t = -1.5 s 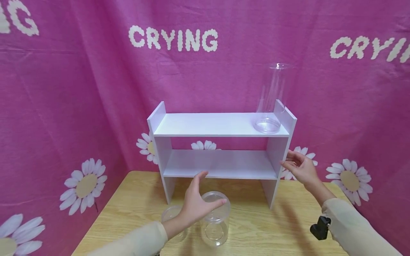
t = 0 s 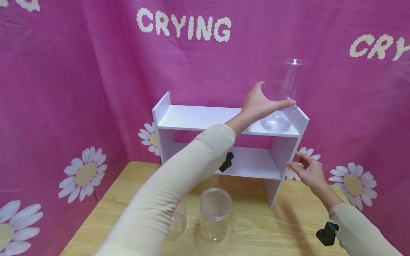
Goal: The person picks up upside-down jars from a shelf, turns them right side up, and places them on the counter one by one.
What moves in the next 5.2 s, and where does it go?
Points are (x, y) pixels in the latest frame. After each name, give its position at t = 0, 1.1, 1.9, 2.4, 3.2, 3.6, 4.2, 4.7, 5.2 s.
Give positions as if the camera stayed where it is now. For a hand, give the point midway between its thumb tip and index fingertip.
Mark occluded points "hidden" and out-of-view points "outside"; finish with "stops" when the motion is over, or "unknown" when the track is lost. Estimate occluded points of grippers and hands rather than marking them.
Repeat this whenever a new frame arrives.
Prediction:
tall clear plastic jar: (284, 95) (283, 94) (280, 109) (262, 122) (241, 141) (230, 153) (233, 161) stops
left hand: (278, 92) (292, 77) (288, 89) (270, 104) (246, 124) (235, 135) (238, 142) (236, 143) (226, 137)
right hand: (287, 157) (289, 158) (288, 157) (289, 157) (289, 156) (296, 150) (250, 166) (240, 178) (249, 173)

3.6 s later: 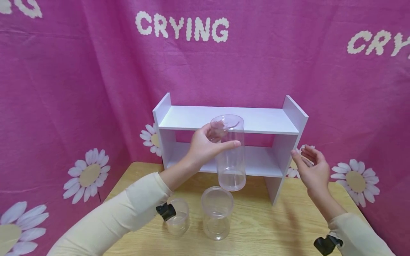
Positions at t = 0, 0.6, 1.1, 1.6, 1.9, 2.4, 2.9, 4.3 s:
tall clear plastic jar: (230, 152) (233, 160) (236, 162) (234, 161) (237, 163) (237, 172) (237, 162) (248, 171)
left hand: (233, 134) (237, 141) (235, 142) (225, 136) (234, 151) (226, 171) (222, 167) (223, 169)
right hand: (295, 148) (250, 164) (240, 176) (249, 171) (251, 168) (247, 172) (250, 162) (256, 160)

